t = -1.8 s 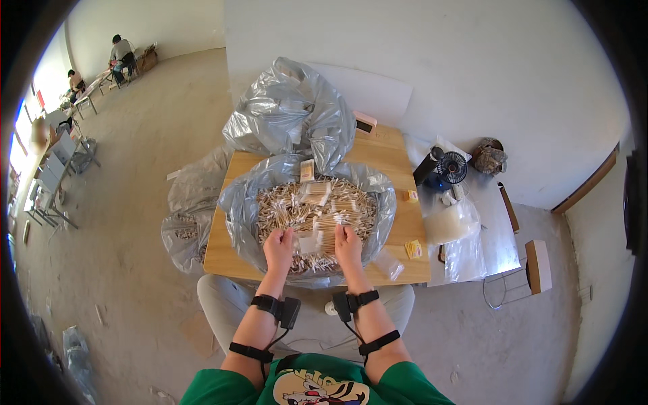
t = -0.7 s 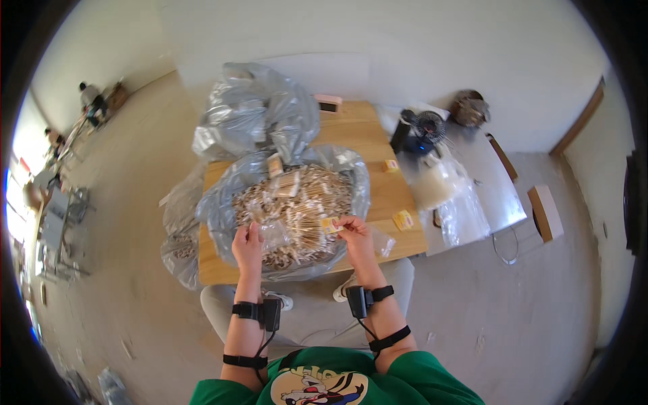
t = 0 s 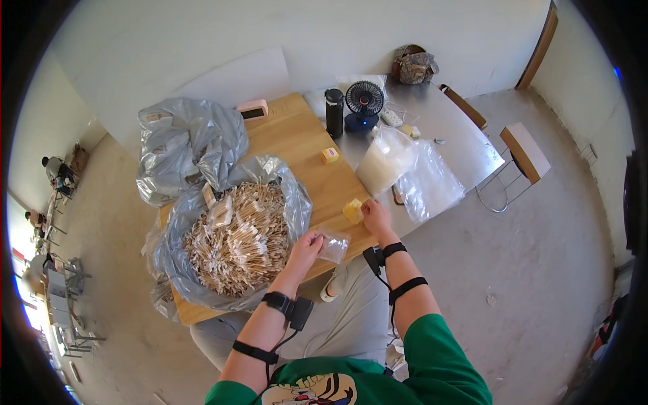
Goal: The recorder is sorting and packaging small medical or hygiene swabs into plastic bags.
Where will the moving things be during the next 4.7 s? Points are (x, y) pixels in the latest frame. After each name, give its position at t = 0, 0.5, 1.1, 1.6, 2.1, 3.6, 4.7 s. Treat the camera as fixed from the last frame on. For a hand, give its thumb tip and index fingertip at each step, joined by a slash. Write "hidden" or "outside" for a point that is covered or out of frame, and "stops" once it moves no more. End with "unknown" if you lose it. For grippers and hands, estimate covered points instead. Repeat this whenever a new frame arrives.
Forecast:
small clear plastic swab bag: (333, 247) (335, 242) (324, 247) (311, 254) stops
small clear plastic swab bag: (221, 212) (221, 212) (221, 212) (221, 203) (236, 246) (234, 273) (235, 258)
left hand: (321, 237)/(325, 239) (322, 232)/(318, 229) (262, 229)/(264, 225) (231, 219)/(229, 214) (226, 245)/(232, 248) (240, 267)/(240, 272) (226, 261)/(226, 260)

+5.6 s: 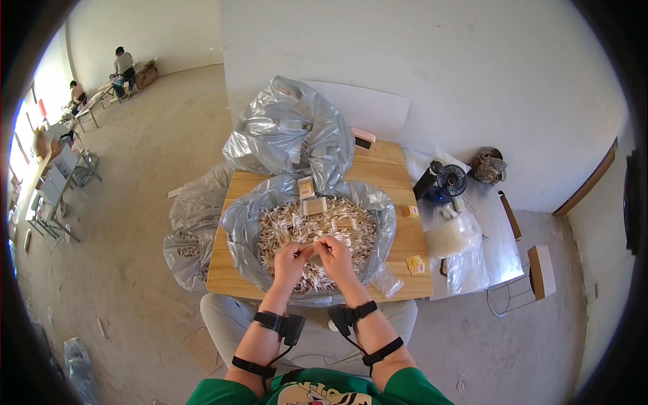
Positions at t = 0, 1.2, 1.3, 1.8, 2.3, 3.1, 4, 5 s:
small clear plastic swab bag: (312, 253) (316, 252) (312, 250) (310, 247) (340, 258) (387, 282) hidden (385, 283)
small clear plastic swab bag: (314, 206) (314, 206) (314, 206) (314, 206) (314, 206) (314, 206) (308, 204) (324, 255)
small yellow label card: hidden hidden hidden hidden (383, 260) (417, 265) stops
bunch of wooden cotton swabs: hidden (318, 252) (327, 247) (333, 242) hidden hidden hidden hidden
left hand: (310, 250)/(306, 251) (302, 239)/(298, 248) (296, 237)/(293, 246) (295, 230)/(290, 239) (322, 239)/(318, 247) (381, 270)/(376, 271) (309, 211)/(309, 200) (312, 263)/(313, 270)
right hand: (316, 245)/(317, 244) (331, 236)/(334, 244) (337, 234)/(340, 243) (341, 232)/(339, 232) (386, 268)/(390, 264) (402, 276)/(404, 267) (368, 280)/(378, 265) (326, 252)/(333, 245)

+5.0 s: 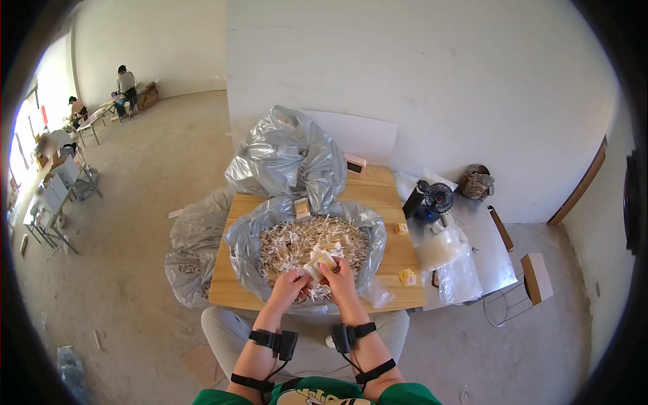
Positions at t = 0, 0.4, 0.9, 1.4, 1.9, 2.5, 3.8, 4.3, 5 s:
small clear plastic swab bag: (319, 266) (312, 279) (313, 283) (316, 279) (315, 281) (311, 277) (305, 267) (301, 266) (294, 251)
bunch of wooden cotton swabs: hidden hidden hidden hidden hidden (311, 277) (305, 268) (311, 268) (315, 250)
left hand: (308, 275)/(309, 281) (310, 272)/(309, 280) (313, 280)/(308, 286) (312, 282)/(305, 286) (313, 286)/(305, 287) (296, 271)/(296, 275) (293, 260)/(294, 265) (285, 256)/(287, 260) (276, 243)/(277, 251)
right hand: (321, 264)/(327, 259) (315, 278)/(316, 269) (316, 284)/(317, 274) (322, 281)/(328, 273) (320, 282)/(322, 274) (326, 277)/(324, 271) (316, 258)/(318, 260) (320, 258)/(322, 264) (320, 239)/(323, 246)

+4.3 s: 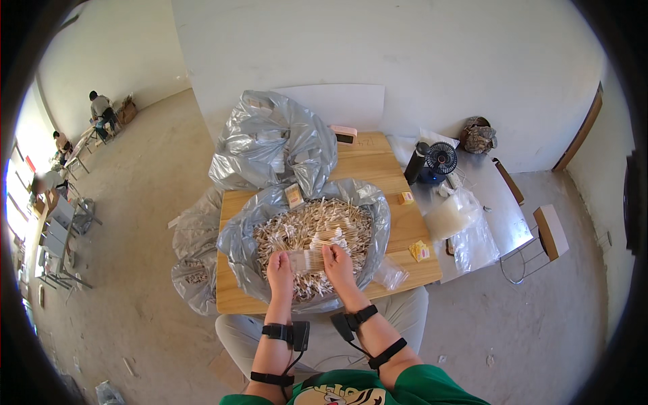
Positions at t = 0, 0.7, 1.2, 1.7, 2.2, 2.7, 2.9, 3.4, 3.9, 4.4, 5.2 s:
small clear plastic swab bag: (303, 261) (294, 246) (273, 244) (277, 261) (285, 264) (366, 270) (401, 277) (393, 265) hidden hidden (389, 280)
small clear plastic swab bag: (294, 194) (294, 194) (294, 194) (294, 194) (294, 194) (294, 194) (294, 194) (294, 194) (294, 194) (287, 199) (325, 260)
small yellow label card: hidden hidden hidden (303, 231) (305, 222) (412, 243) (420, 247) stops
bunch of wooden cotton swabs: (315, 260) (315, 241) (324, 223) hidden hidden hidden hidden hidden hidden hidden hidden
left hand: (285, 252)/(288, 256) (273, 240)/(275, 248) (250, 237)/(257, 244) (253, 255)/(259, 263) (262, 257)/(267, 265) (334, 258)/(337, 268) (376, 266)/(374, 272) (378, 263)/(374, 267) (315, 219)/(314, 214) (297, 204)/(290, 201) (315, 268)/(314, 264)
right hand: (323, 248)/(326, 254) (318, 228)/(323, 235) (330, 215)/(333, 217) (304, 244)/(306, 240) (307, 235)/(310, 232) (415, 240)/(414, 237) (428, 247)/(428, 244) (387, 265)/(390, 256) (372, 274)/(384, 258) (375, 274)/(384, 258) (328, 256)/(333, 243)

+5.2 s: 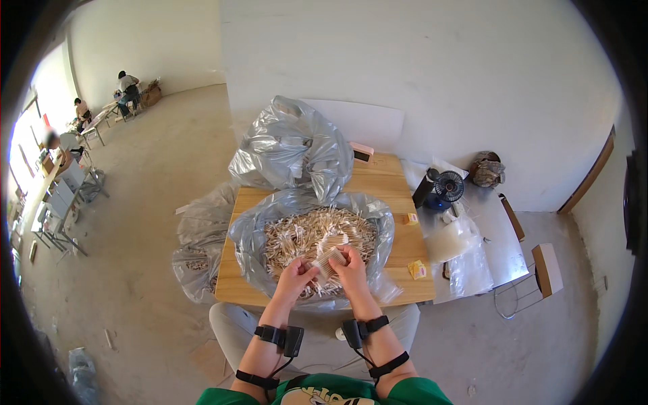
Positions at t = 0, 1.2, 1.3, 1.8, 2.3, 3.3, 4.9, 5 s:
small clear plastic swab bag: (327, 262) (317, 275) (318, 275) (321, 274) (317, 275) (313, 262) stops
left hand: (316, 269)/(315, 265) (318, 271)/(315, 275) (318, 271)/(314, 275) (318, 275)/(313, 277) (315, 279)/(309, 281) (314, 265)/(310, 263) (301, 256)/(299, 264) (299, 255)/(298, 263)
right hand: (330, 259)/(336, 249) (322, 275)/(324, 262) (323, 276)/(325, 263) (329, 273)/(333, 262) (326, 273)/(328, 264) (318, 255)/(320, 255) (320, 258)/(327, 254) (321, 257)/(327, 253)

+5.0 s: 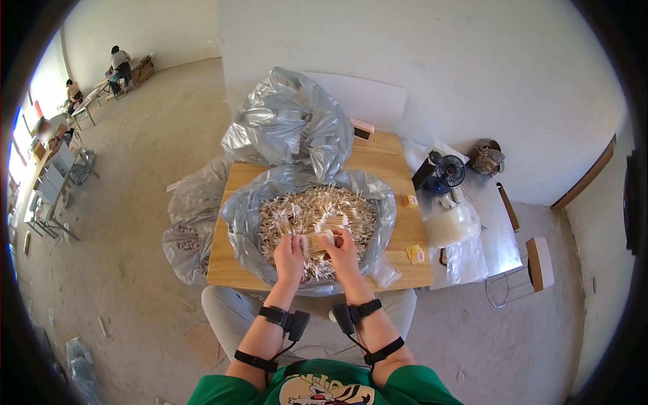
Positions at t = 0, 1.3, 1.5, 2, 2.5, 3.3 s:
small clear plastic swab bag: (316, 243) (310, 240) (295, 236) (278, 237) (283, 248) (290, 251)
small yellow label card: hidden (320, 239) (333, 232) (313, 206) (313, 209) (330, 200)
bunch of wooden cotton swabs: (317, 243) (315, 240) (331, 233) (325, 220) hidden hidden
left hand: (299, 236)/(297, 245) (295, 232)/(294, 241) (276, 229)/(274, 238) (259, 233)/(260, 245) (264, 242)/(267, 251) (266, 245)/(269, 253)
right hand: (322, 239)/(327, 234) (331, 228)/(331, 233) (347, 221)/(348, 225) (333, 212)/(341, 209) (315, 213)/(313, 210) (320, 201)/(322, 199)

